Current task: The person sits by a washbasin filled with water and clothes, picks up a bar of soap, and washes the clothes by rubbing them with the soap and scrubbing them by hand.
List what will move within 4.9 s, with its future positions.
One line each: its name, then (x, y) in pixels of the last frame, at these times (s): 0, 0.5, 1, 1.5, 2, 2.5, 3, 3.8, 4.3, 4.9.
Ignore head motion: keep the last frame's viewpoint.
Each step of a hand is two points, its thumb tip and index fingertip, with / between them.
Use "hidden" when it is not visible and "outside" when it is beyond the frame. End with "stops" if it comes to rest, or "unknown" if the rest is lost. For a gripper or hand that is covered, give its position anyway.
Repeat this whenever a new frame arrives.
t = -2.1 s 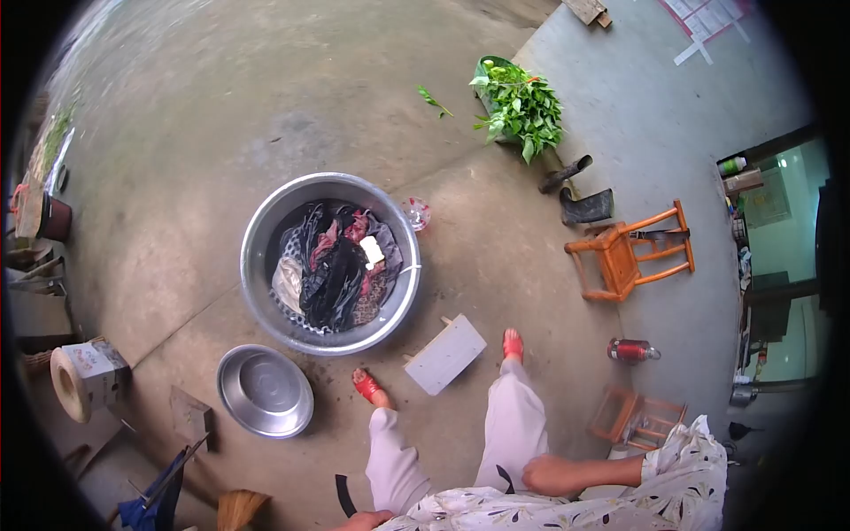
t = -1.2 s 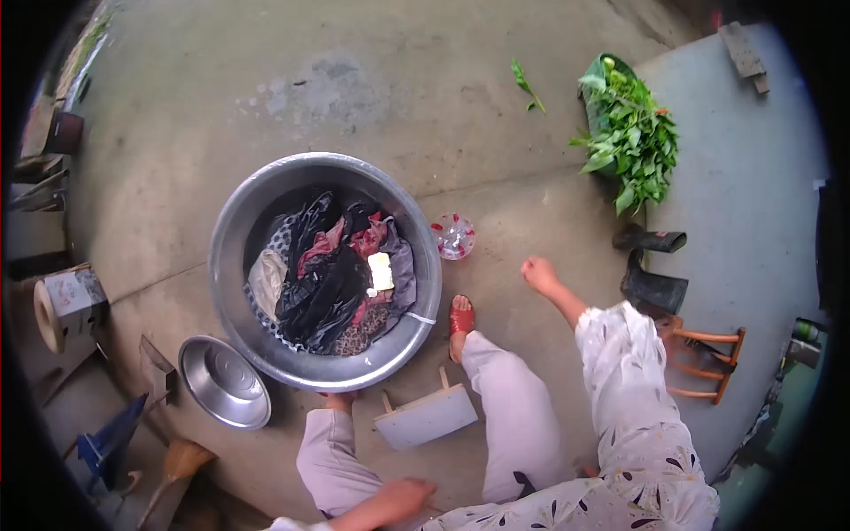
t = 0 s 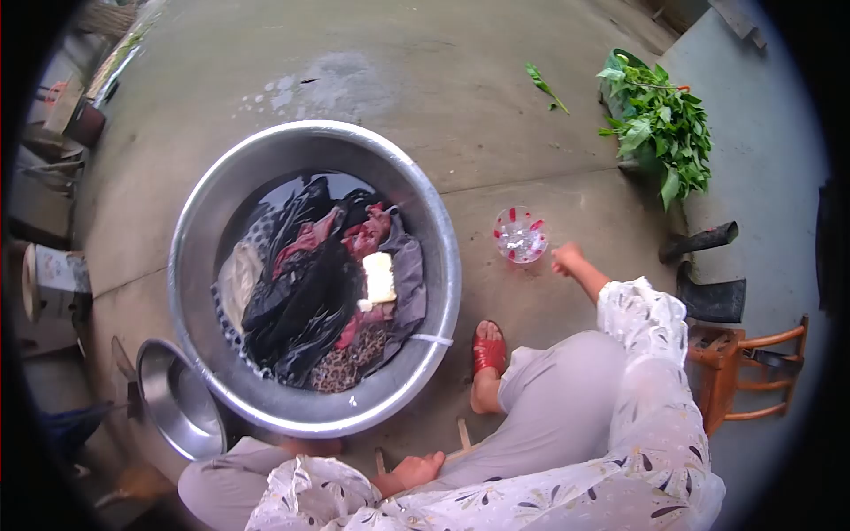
pale yellow soap bar: (379, 277) (379, 277) (368, 271) (384, 261) (517, 249) (490, 256) stops
reddish pink garment: (359, 236) (359, 236) (359, 236) (359, 236) (359, 236) (359, 236) (359, 236) (359, 236) (359, 236) (339, 262)
large black garment: (303, 309) (303, 309) (303, 309) (303, 309) (303, 309) (303, 309) (303, 309) (303, 309) (295, 316) (304, 338)
brown leopard print garment: (349, 361) (349, 361) (349, 361) (349, 361) (349, 361) (349, 361) (349, 361) (349, 361) (349, 361) (345, 402)
left hand: (435, 470)/(435, 462) (444, 457)/(436, 446) (386, 390)/(379, 388) (339, 365)/(339, 365) (355, 373)/(354, 374) (355, 372)/(355, 373) (330, 365)/(320, 353) (312, 364)/(305, 354) (315, 369)/(299, 351) (337, 393)/(345, 386)
right hand: (551, 247)/(552, 254) (380, 283)/(387, 280) (362, 292)/(375, 257) (374, 270)/(373, 239) (508, 240)/(509, 243) (517, 240)/(521, 242) (357, 308)/(354, 294) (342, 400)/(345, 392) (377, 349)/(376, 351) (378, 376)/(378, 372)

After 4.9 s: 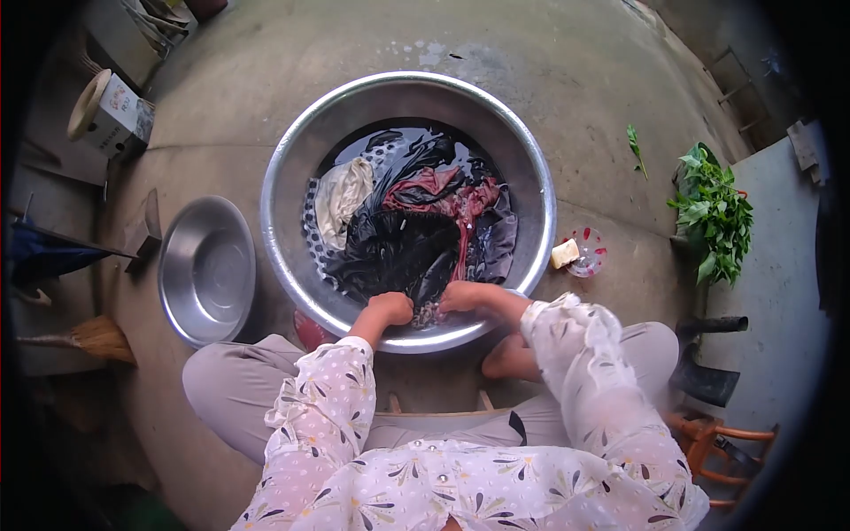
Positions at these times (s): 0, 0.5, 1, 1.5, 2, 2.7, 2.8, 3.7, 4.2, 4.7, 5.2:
reddish pink garment: (454, 203) (457, 200) (458, 214) (457, 210) (435, 242) (431, 271) (433, 269) (437, 256) (440, 242) (430, 247) (440, 233)
large black garment: (396, 252) (396, 254) (383, 247) (370, 252) stops
brown leopard print garment: (426, 315) (431, 311) (382, 303) stops
left hand: (404, 313)/(409, 312) (420, 317)/(409, 310) (361, 288)/(353, 282) (438, 289)/(434, 280) (404, 249)/(430, 250) (406, 268)/(416, 269) (404, 261)/(417, 262) (395, 245)/(405, 254) (431, 267)/(441, 272) (401, 229)/(421, 231) (434, 256)/(441, 261)
right hand: (446, 313)/(444, 311) (457, 302)/(460, 299) (467, 258)/(466, 258) (466, 239)/(468, 233) (400, 280)/(410, 282) (432, 221)/(430, 210) (437, 247)/(428, 230) (392, 282)/(395, 274) (421, 265)/(420, 269) (453, 242)/(438, 269) (432, 260)/(433, 256)

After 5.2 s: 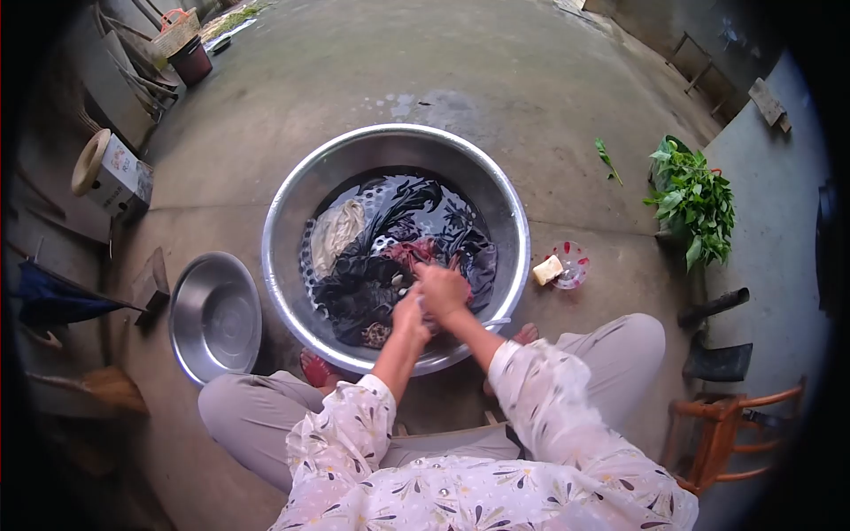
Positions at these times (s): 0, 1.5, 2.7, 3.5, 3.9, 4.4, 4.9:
reddish pink garment: (421, 262) (418, 257) (411, 235) (407, 254) (412, 240) (415, 249) (410, 256)
cream underwear: (337, 234) (337, 234) (337, 234) (337, 234) (337, 234) (337, 234) (358, 249)
dark purple underwear: hidden (404, 220) (404, 220) (404, 220) (404, 220) (400, 226) (392, 257)
left hand: (417, 281)/(424, 285) (363, 264)/(370, 262) (362, 244)/(366, 253) (375, 263)/(377, 258) (402, 251)/(412, 253) (404, 248)/(394, 239) (357, 267)/(350, 246)
right hand: (415, 284)/(416, 281) (353, 255)/(363, 261) (356, 254)/(362, 257) (406, 231)/(407, 238) (395, 245)/(399, 249) (406, 219)/(418, 220) (406, 270)/(415, 266)

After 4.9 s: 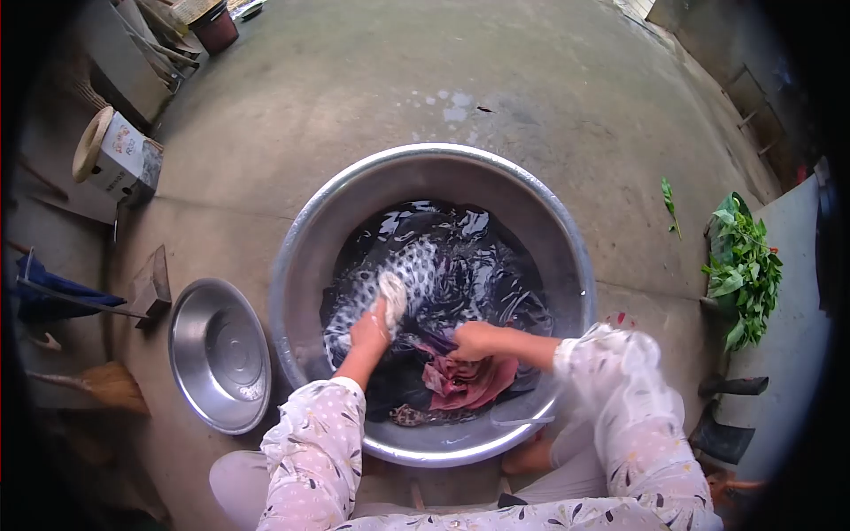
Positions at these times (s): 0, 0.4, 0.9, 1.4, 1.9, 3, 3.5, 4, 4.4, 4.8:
cream underwear: (390, 297) (395, 325) (349, 218) (323, 283) hidden hidden hidden (387, 290) (392, 271) (387, 309)
dark purple underwear: (436, 337) (492, 286) (373, 269) (301, 218) (314, 245) (314, 250) (348, 255) (387, 259) (408, 306) (416, 318)
large black garment: (398, 378) (398, 378) (398, 378) (398, 378) (398, 378) (405, 384) (437, 389) (446, 385) (457, 390) (454, 388)
white garment with black spots: (398, 276) (398, 276) (398, 276) (374, 297) (385, 329) (419, 301) (419, 301) (485, 366) (489, 392) (487, 403)
left hand: (388, 328)/(382, 300) (398, 339)/(387, 333) (352, 234)/(357, 225) (299, 205)/(296, 205) (308, 217)/(305, 223) (307, 224)/(304, 228) (341, 225)/(335, 227) (384, 246)/(375, 247) (393, 306)/(379, 307) (416, 344)/(392, 344)
right hand: (450, 352)/(460, 344) (495, 269)/(506, 266) (355, 225)/(364, 238) (386, 273)/(395, 231) (423, 387)/(426, 368) (381, 344)/(392, 326) (400, 444)/(392, 432) (440, 313)/(446, 285) (490, 368)/(503, 363) (492, 394)/(494, 392)

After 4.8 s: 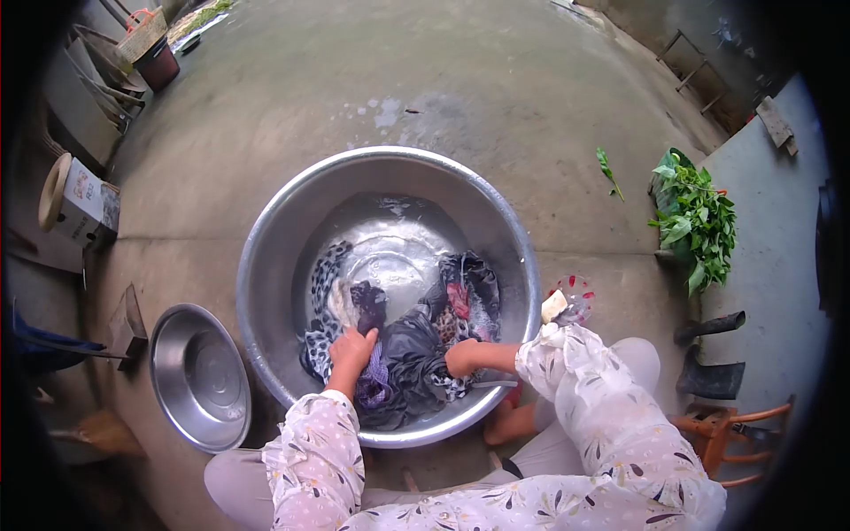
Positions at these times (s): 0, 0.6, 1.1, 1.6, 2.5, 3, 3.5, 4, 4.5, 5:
reddish pink garment: (457, 300) (444, 300) (489, 345) stops
cream underwear: (343, 304) (336, 318) (379, 300) (389, 265) (344, 286) (395, 263) (344, 294) (445, 285) (468, 289) (465, 269)
dark purple underwear: (368, 305) (366, 310) (356, 263) (609, 331) stops
left hand: (374, 331)/(353, 337) (378, 336)/(358, 349) (343, 250)/(350, 255) (335, 268)/(335, 269) (330, 261)/(350, 254) (361, 258)/(371, 256) (330, 269)/(360, 268) (420, 292)/(413, 282) (416, 283)/(409, 276) (418, 250)/(432, 259)
right hand: (456, 369)/(459, 368) (439, 318)/(461, 297) (402, 288)/(388, 244) (422, 240)/(432, 218) (344, 295)/(341, 284) (415, 242)/(424, 237) (348, 300)/(346, 297) (465, 260)/(467, 255) (495, 271)/(490, 259) (515, 232)/(518, 232)

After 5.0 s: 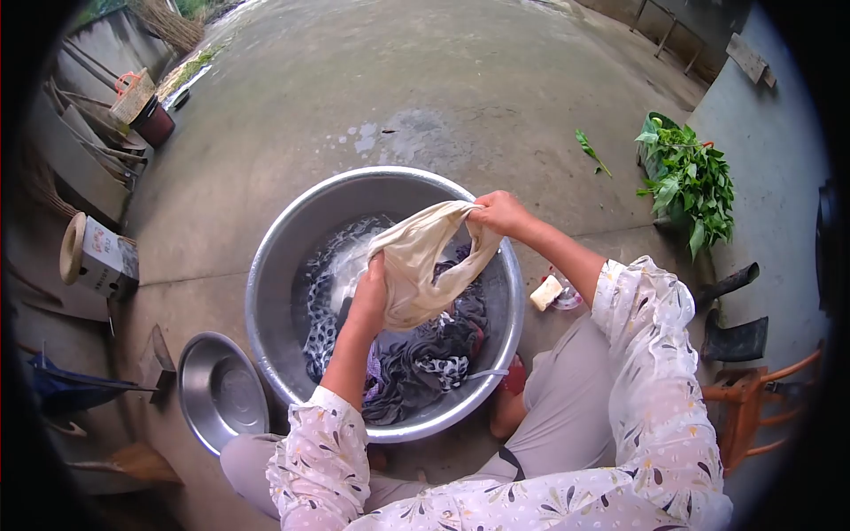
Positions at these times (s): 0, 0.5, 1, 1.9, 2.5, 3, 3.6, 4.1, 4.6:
cream underwear: (425, 263) (398, 288) (398, 281) (405, 284) (436, 291) (435, 295) (407, 280) (405, 291) (429, 341)
left hand: (376, 251)/(395, 258) (380, 272)/(397, 243) (360, 267)/(378, 262) (380, 277)/(386, 267) (390, 320)/(379, 306) (397, 283)/(397, 283) (336, 259)/(346, 269) (322, 292)/(336, 293) (380, 358)/(380, 354)
right hand: (468, 222)/(474, 222) (450, 280)/(431, 265) (430, 219)/(438, 231) (420, 225)/(425, 235) (427, 249)/(427, 253) (456, 272)/(444, 259) (444, 243)/(445, 241) (471, 252)/(462, 255) (550, 273)/(557, 272)

